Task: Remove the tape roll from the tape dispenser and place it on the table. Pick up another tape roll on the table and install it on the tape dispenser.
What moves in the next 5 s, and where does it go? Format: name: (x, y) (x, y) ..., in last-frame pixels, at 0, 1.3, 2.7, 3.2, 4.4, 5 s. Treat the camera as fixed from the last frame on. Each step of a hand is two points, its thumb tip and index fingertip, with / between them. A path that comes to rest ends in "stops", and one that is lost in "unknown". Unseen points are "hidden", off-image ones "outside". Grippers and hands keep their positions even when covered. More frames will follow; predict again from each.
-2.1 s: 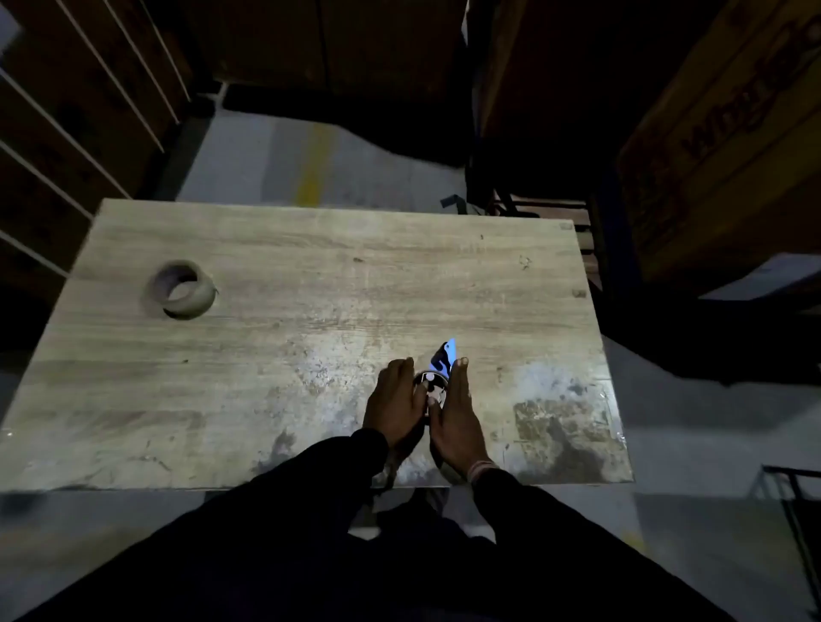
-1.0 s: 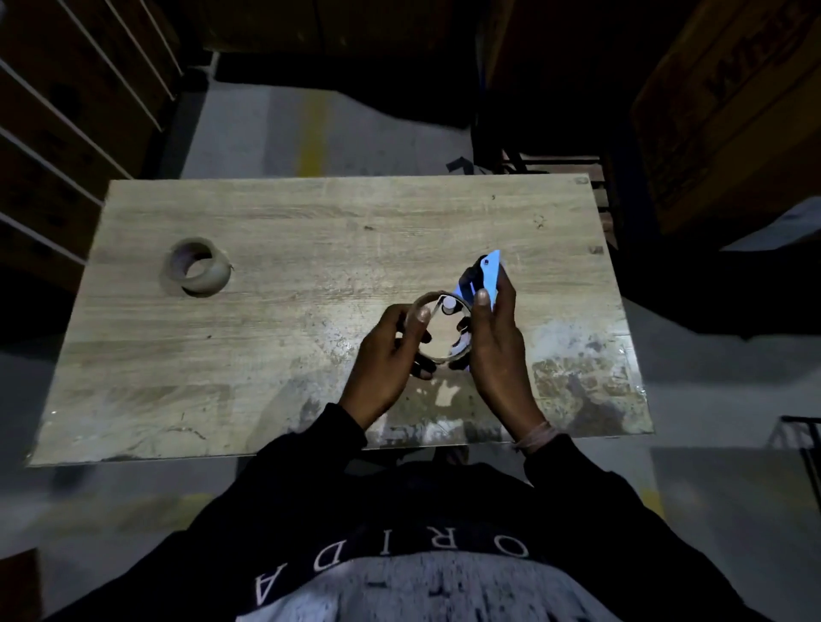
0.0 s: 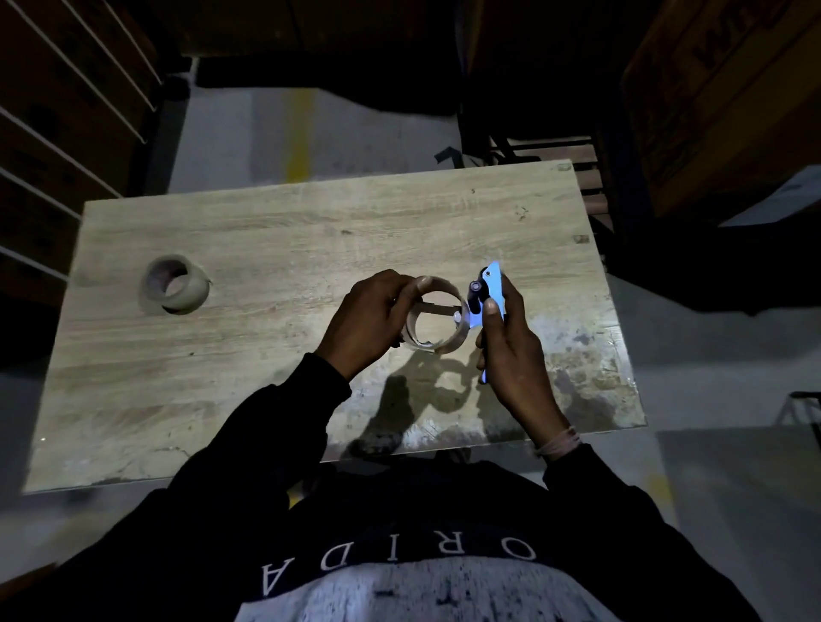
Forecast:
blue tape dispenser: (478, 309) (506, 296) (241, 314) (210, 309) (216, 294) (164, 283)
empty brown cardboard tape roll: (435, 315) (444, 240) stops
full clear tape roll: (177, 285) (177, 285) (194, 290) (179, 308) (208, 333) (163, 310)
left hand: (421, 277)/(423, 296) (427, 251)/(428, 270) (163, 282)/(165, 269) (139, 282)/(152, 299) (156, 307)/(173, 327) (100, 291)/(150, 306)
right hand: (487, 301)/(493, 269) (521, 287)/(524, 264) (243, 309)/(257, 285) (192, 304)/(230, 271) (210, 294)/(233, 270) (132, 284)/(185, 246)

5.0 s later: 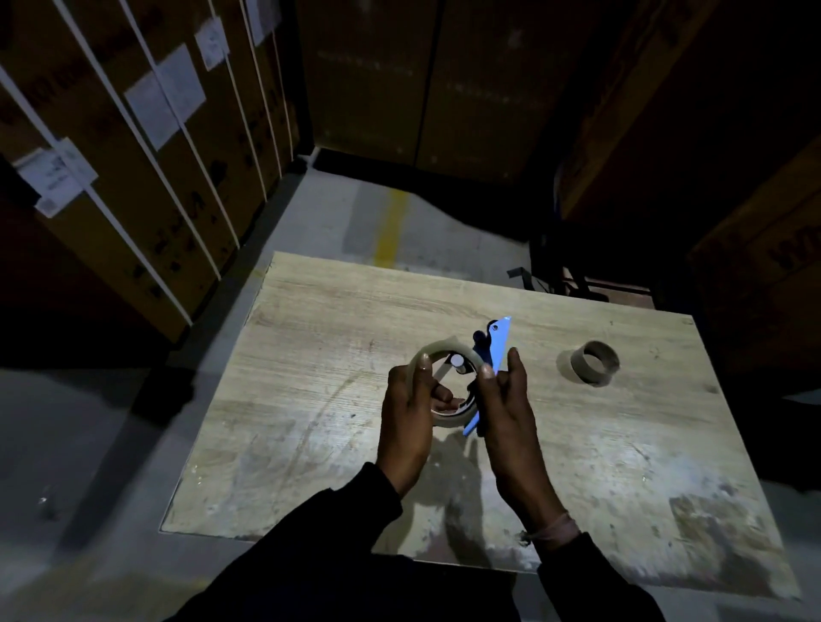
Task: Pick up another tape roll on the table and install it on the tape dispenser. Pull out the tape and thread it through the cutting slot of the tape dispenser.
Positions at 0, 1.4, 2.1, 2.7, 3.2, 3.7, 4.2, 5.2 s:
blue tape dispenser: (484, 363) (463, 444) (450, 431) (448, 439) (442, 487) (435, 476) (427, 426) (404, 405)
full clear tape roll: (448, 382) (452, 392) (444, 391) (438, 402) (443, 435) (431, 426) (414, 394) (396, 371)
left hand: (421, 356)/(432, 375) (434, 348)/(465, 355) (416, 355)/(454, 370) (416, 369)/(454, 386) (434, 393)/(449, 412) (419, 390)/(450, 420) (392, 373)/(423, 387) (374, 357)/(389, 368)
right hand: (489, 363)/(502, 335) (475, 337)/(469, 346) (493, 331)/(486, 348) (497, 339)/(491, 359) (516, 329)/(509, 346) (517, 330)/(511, 352) (496, 356)/(493, 363) (468, 404)/(466, 412)

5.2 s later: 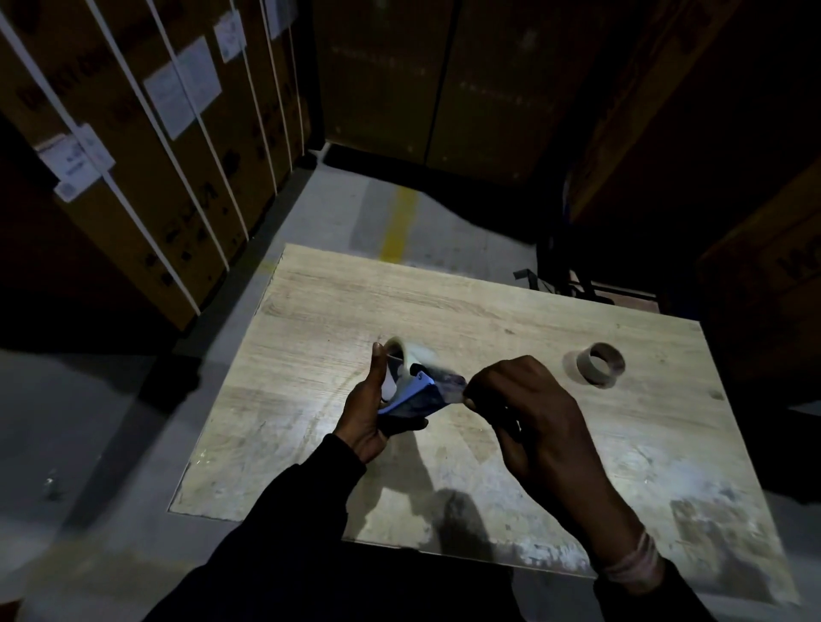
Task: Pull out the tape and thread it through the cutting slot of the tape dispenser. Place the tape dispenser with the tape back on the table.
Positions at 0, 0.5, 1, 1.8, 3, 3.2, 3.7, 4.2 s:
blue tape dispenser: (413, 398) (437, 379) (444, 369) (453, 373) (512, 347) (521, 341) (509, 357) (529, 369)
full clear tape roll: (407, 363) (417, 357) (416, 351) (424, 352) (462, 366) (486, 377) (477, 391) (498, 400)
left hand: (385, 349)/(398, 360) (401, 360)/(433, 386) (404, 358)/(437, 386) (414, 348)/(444, 375) (453, 349)/(461, 384) (449, 358)/(455, 388) (469, 347)/(463, 373) (488, 357)/(478, 387)
right hand: (481, 396)/(477, 403) (495, 372)/(480, 371) (483, 339)/(510, 350) (477, 342)/(504, 314) (508, 344)/(546, 306) (536, 336)/(538, 300) (525, 356)/(524, 317) (544, 371)/(533, 346)

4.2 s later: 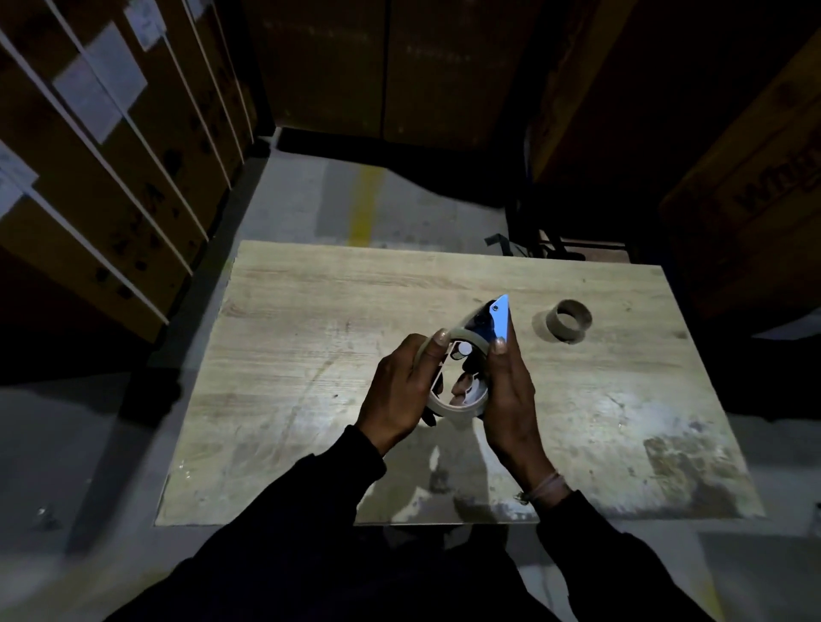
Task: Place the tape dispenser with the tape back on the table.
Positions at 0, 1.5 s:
blue tape dispenser: (484, 339) (518, 409)
full clear tape roll: (457, 373) (507, 432)
left hand: (441, 333)/(437, 363) (495, 413)/(494, 413)
right hand: (496, 339)/(488, 315) (533, 422)/(523, 406)

